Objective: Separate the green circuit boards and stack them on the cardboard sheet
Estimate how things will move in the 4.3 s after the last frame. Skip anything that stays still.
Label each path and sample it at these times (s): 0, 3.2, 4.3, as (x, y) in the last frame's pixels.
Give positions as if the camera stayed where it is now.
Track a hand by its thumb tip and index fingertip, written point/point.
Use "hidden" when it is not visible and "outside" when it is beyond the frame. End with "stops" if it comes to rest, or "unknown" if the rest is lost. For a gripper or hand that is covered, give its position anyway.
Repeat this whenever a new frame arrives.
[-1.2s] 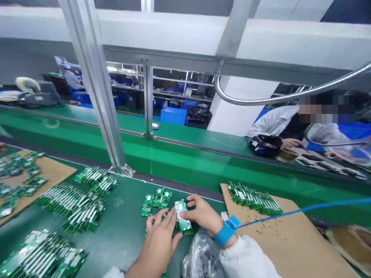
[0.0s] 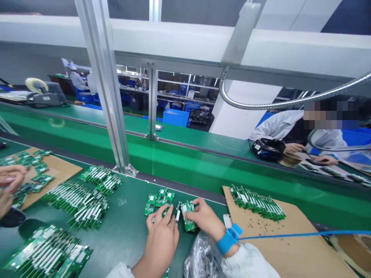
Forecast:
stack of green circuit boards: (188, 215) (293, 212) (291, 218)
green circuit board: (161, 197) (161, 197) (150, 203)
left hand: (171, 222)/(178, 219) (157, 208)/(163, 205) (151, 207)/(150, 193)
right hand: (185, 214)/(190, 204) (290, 191)/(292, 199) (169, 193)/(171, 196)

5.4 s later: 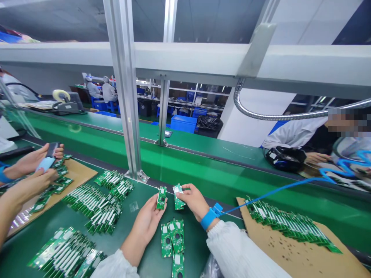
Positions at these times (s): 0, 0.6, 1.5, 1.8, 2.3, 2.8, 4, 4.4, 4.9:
green circuit board: (179, 197) (181, 198) (183, 199) (177, 201) (181, 198) (178, 201) (187, 222) (190, 218) (199, 218)
green circuit board: (162, 198) (164, 201) (164, 200) (168, 200) (175, 209) hidden hidden hidden hidden
left hand: (158, 197)/(160, 194) (165, 201)/(163, 192) (169, 201)/(161, 197) (174, 198)/(167, 193) (176, 202)/(172, 199) (175, 194)/(171, 186) (175, 215)/(178, 211) (185, 211)/(187, 206) (181, 231)/(181, 218)
right hand: (176, 193)/(181, 188) (177, 194)/(183, 189) (180, 196)/(186, 190) (176, 199)/(181, 191) (178, 196)/(185, 189) (173, 203)/(176, 197) (184, 219)/(180, 214) (186, 214)/(182, 205) (195, 214)/(192, 204)

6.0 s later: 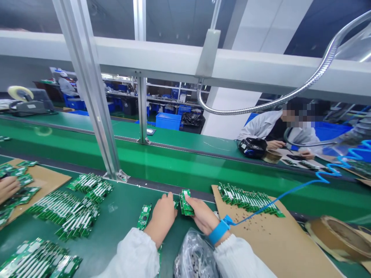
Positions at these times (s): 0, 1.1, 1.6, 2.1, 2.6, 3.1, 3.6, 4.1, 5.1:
green circuit board: (187, 202) (177, 202) (177, 205) (177, 206) (180, 205) (177, 209) (176, 210) (174, 210) (170, 209)
green circuit board: (144, 217) (144, 217) (143, 211) (152, 212) (169, 213) hidden hidden hidden hidden
green circuit board: (155, 261) (155, 261) (155, 261) (155, 261) (155, 261) (155, 261) (158, 237) (171, 224) hidden
left hand: (174, 211)/(173, 200) (173, 198)/(177, 194) (144, 222)/(143, 207) (162, 209)/(156, 207) (173, 214)/(171, 212) (163, 225)/(162, 223) (159, 243)/(159, 227) (168, 214)/(172, 212) (159, 213)/(160, 209)
right hand: (184, 193)/(181, 203) (175, 200)/(174, 191) (177, 211)/(180, 197) (178, 213)/(181, 195) (181, 209)/(182, 196) (177, 218)/(182, 197) (175, 218)/(182, 198) (170, 214)/(179, 198) (170, 222)/(176, 199)

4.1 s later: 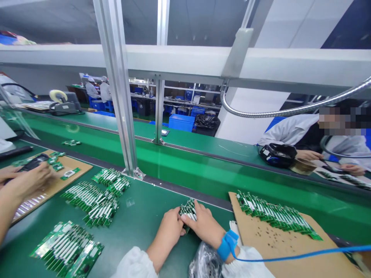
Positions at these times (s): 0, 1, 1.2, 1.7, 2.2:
green circuit board: (188, 211) (183, 210) (195, 208) (333, 219) (256, 222)
left hand: (182, 214)/(185, 212) (174, 212)/(174, 208) (176, 209)/(174, 206) (179, 211)/(176, 207) (179, 213)/(177, 210)
right hand: (185, 214)/(193, 200) (184, 222)/(189, 200) (193, 212)/(194, 199) (325, 213)/(332, 211) (251, 223)/(270, 217)

